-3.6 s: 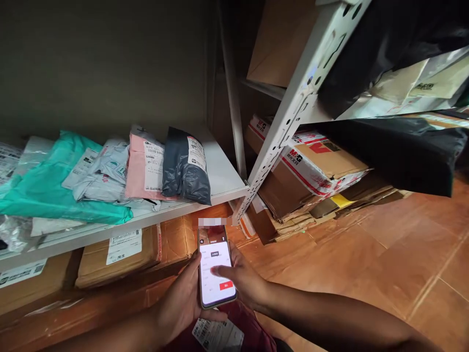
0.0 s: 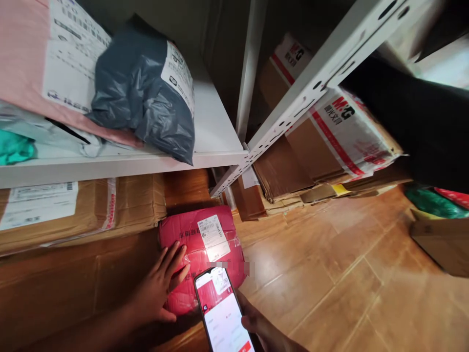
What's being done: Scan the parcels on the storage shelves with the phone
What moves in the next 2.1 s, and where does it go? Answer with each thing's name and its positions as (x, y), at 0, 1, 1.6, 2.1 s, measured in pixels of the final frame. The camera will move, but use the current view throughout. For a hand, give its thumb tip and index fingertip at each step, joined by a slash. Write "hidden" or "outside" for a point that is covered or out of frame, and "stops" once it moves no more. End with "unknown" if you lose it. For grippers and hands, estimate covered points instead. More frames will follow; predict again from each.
smartphone: (224, 313) (222, 296) (220, 293) (219, 287)
right hand: (245, 326)/(216, 292) (243, 278)/(219, 267) (230, 318)/(220, 264) (227, 324)/(219, 263)

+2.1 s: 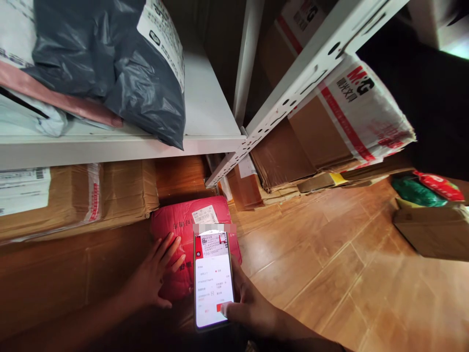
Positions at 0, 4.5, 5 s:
smartphone: (213, 278) (227, 263) (223, 275)
right hand: (222, 314)/(214, 253) (220, 251)/(215, 264) (219, 260)/(209, 272)

